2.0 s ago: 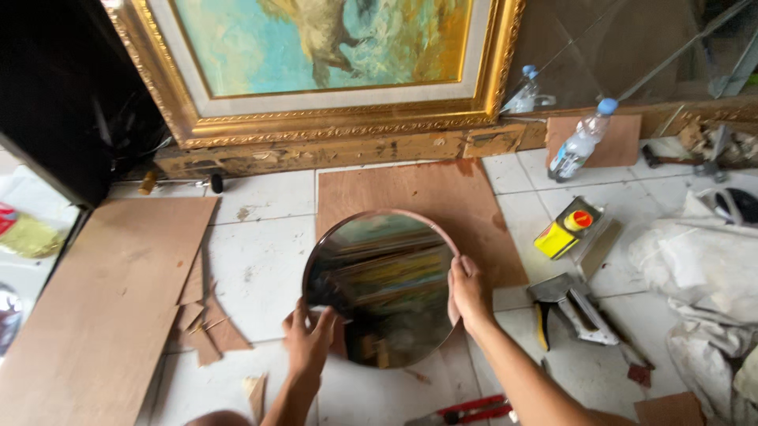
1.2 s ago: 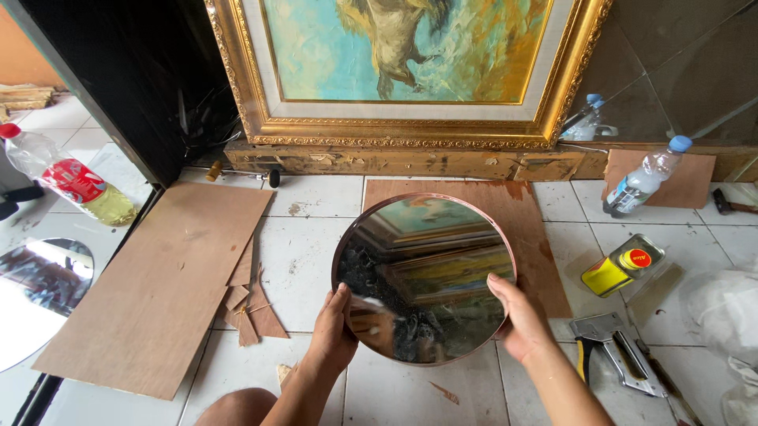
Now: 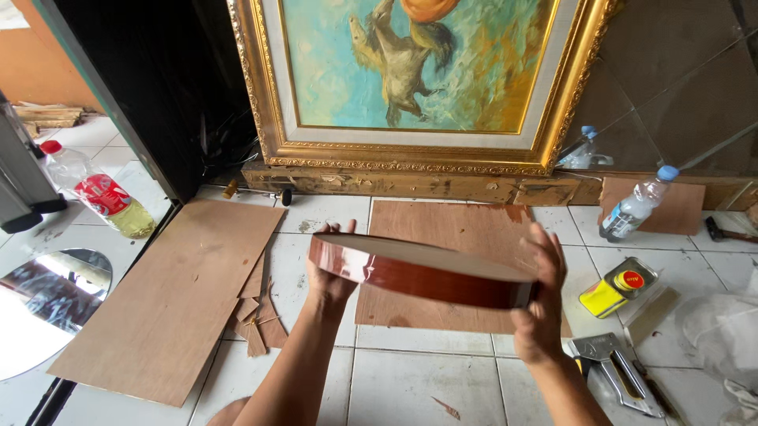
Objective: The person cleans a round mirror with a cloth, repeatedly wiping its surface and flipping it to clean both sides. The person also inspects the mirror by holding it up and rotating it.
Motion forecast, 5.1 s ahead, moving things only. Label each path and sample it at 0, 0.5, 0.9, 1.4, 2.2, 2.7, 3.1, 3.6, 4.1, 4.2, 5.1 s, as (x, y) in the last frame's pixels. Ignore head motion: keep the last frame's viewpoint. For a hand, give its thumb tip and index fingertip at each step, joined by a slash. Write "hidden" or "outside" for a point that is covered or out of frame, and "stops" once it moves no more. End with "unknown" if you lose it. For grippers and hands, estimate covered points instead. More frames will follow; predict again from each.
round mirror with red-brown rim: (423, 270) (455, 266) (471, 263) (463, 258) (420, 272) (420, 266) (431, 264) (436, 275) (433, 301) (431, 307) (411, 269)
left hand: (327, 227)/(329, 227) (305, 235)/(346, 232) (306, 244)/(357, 248) (313, 238)/(363, 244) (372, 269)/(369, 250) (360, 285)/(356, 287) (374, 287)/(366, 288) (357, 277)/(360, 278) (348, 269)/(351, 279) (352, 267)/(339, 284) (336, 275)/(342, 278)
right hand: (518, 309)/(522, 245) (538, 270)/(517, 266) (542, 272)/(519, 267) (537, 271)/(518, 267) (404, 363)/(406, 317) (475, 289)/(478, 279) (490, 286)/(492, 283) (510, 281)/(515, 268) (508, 284)/(511, 267) (509, 286)/(511, 271) (479, 286)/(489, 304)

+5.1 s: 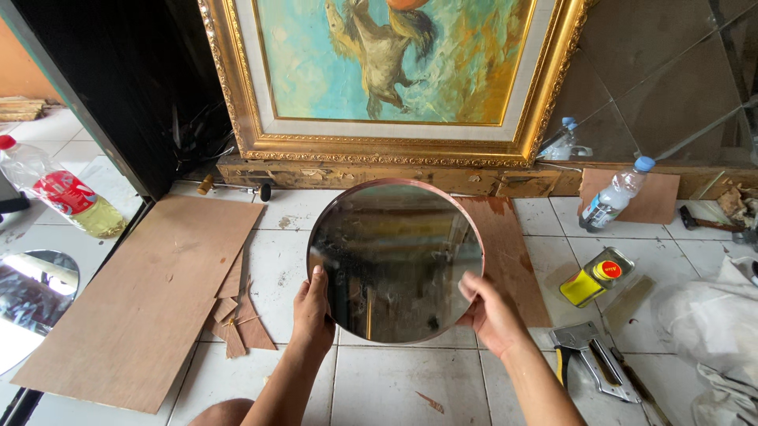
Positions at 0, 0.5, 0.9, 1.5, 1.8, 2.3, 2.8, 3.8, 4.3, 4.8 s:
round mirror with red-brown rim: (396, 260) (410, 268) (416, 289) (426, 267) (419, 254) (422, 244) (422, 265) (425, 319) (429, 274) (425, 301)
left hand: (319, 268)/(327, 271) (326, 266)/(339, 267) (350, 285)/(347, 273) (375, 295)/(366, 281) (394, 299)/(370, 284) (387, 289)/(370, 272) (363, 278)/(359, 275) (377, 305)/(362, 282) (369, 285)/(365, 276) (369, 288)/(362, 277)
right hand: (463, 276)/(473, 294) (488, 265)/(489, 265) (491, 275)/(492, 265) (478, 278)/(491, 259) (469, 276)/(489, 264) (488, 269)/(495, 286) (494, 269)/(495, 276) (494, 263)/(496, 256) (505, 265)/(509, 259) (484, 278)/(492, 263)

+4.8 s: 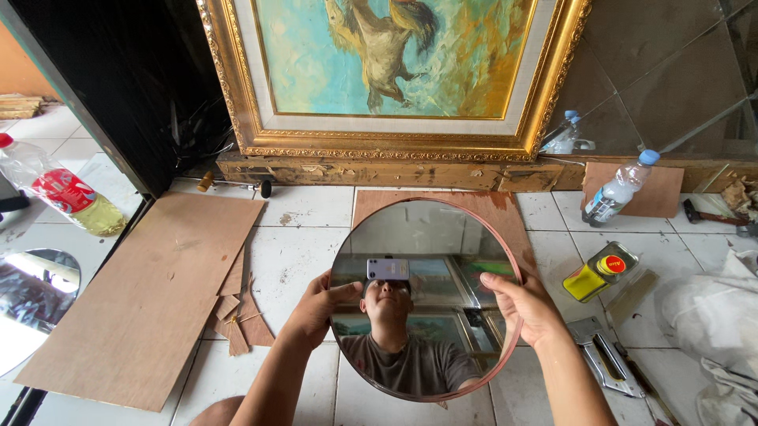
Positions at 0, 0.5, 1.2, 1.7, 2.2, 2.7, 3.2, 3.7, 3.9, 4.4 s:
round mirror with red-brown rim: (426, 299) (423, 302) (420, 289) (423, 298) (424, 323) (425, 257) (428, 278) (452, 236) (450, 238) (436, 259)
left hand: (369, 288)/(362, 277) (371, 292)/(358, 277) (368, 298)/(352, 284) (363, 285)/(354, 275) (369, 278)/(360, 274) (373, 294)/(358, 285) (348, 274)/(366, 273) (327, 267)/(370, 267) (327, 264)/(363, 263) (333, 259)/(350, 257)
right hand: (485, 276)/(493, 261) (481, 296)/(489, 278) (474, 289)/(479, 279) (483, 277)/(500, 274) (467, 279)/(496, 292) (473, 285)/(486, 255) (526, 254)/(518, 255) (535, 246)/(536, 227) (534, 252)/(534, 231) (540, 252)/(529, 245)

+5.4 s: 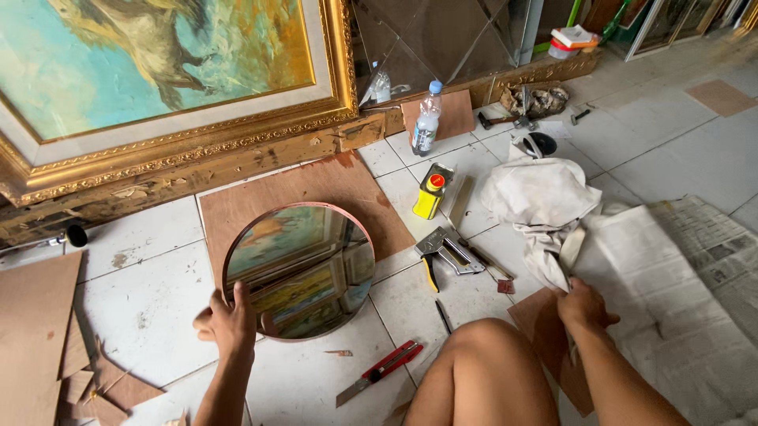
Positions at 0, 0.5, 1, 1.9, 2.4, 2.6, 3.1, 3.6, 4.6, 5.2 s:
round mirror with red-brown rim: (298, 271) (294, 288) (294, 288) (316, 273) (292, 268) stops
white wiping cloth: (551, 263) (638, 276) outside (217, 301) (230, 307) (278, 241) (293, 311) (244, 248) (272, 298) (338, 273)
left hand: (237, 286)/(221, 291) (316, 311)/(314, 292) (343, 313)/(352, 300) (254, 323)/(238, 305) (228, 331)/(246, 319) (230, 325)/(215, 298) stops
right hand: (557, 288)/(565, 290) (708, 249)/(718, 246) (371, 316)/(373, 291) (246, 305)/(242, 292) (259, 307)/(258, 313) (293, 207)/(298, 202) (324, 323)/(314, 323) (265, 219)/(268, 212) (285, 319)/(282, 319) (348, 242)/(359, 237)

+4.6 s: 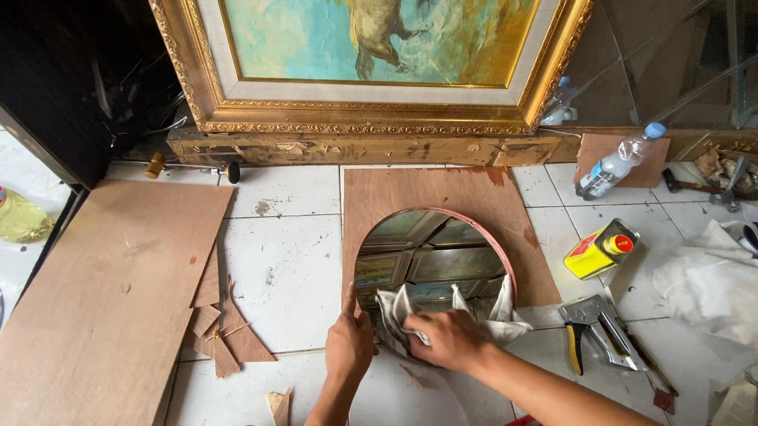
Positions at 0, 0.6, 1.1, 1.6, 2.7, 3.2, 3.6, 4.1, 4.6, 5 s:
white wiping cloth: (432, 319) (487, 308) (438, 260) (453, 247) (429, 306) (506, 266) (413, 267) (502, 366) outside outside
left hand: (359, 315)/(351, 283) (359, 316)/(347, 285) (360, 315)/(348, 285) (359, 315)/(347, 284) (364, 316)/(348, 286) (360, 314)/(352, 286) (358, 314)/(351, 283) (446, 336)/(442, 308) (359, 390)/(327, 356) (363, 318)/(350, 291)
right hand: (414, 334)/(413, 333) (487, 270)/(500, 269) (446, 222)/(452, 217) (462, 212)/(458, 208) (417, 292)/(415, 312) (478, 265)/(479, 244) (384, 308)/(373, 306) (516, 305)/(499, 294) (529, 294)/(525, 296) (519, 309)/(509, 313)

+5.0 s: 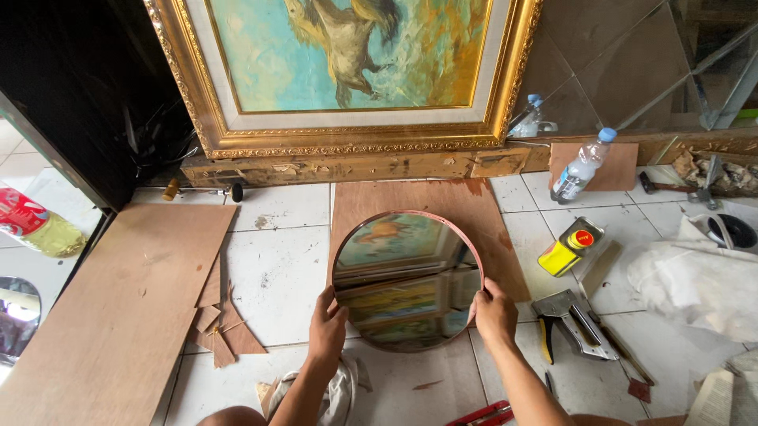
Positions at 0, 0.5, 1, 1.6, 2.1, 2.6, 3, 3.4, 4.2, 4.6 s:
round mirror with red-brown rim: (407, 280) (405, 241) (427, 313) (402, 289) (429, 308) (402, 307) (414, 298) (421, 274) (414, 287) (401, 282)
left hand: (342, 308)/(332, 286) (290, 281)/(320, 261) (337, 292)/(362, 303) (323, 287)/(339, 290) (301, 281)/(341, 270) (294, 281)/(335, 275) (317, 294)/(350, 292) (317, 295)/(332, 303) (344, 311)/(339, 277) (346, 308)/(336, 290)
right hand: (483, 297)/(474, 301) (501, 262)/(507, 234) (547, 258)/(494, 236) (551, 256)/(486, 239) (574, 271)/(512, 244) (490, 257)/(482, 261) (500, 255)/(481, 261) (507, 258)/(494, 241) (490, 264)/(488, 248) (479, 266)/(478, 269)

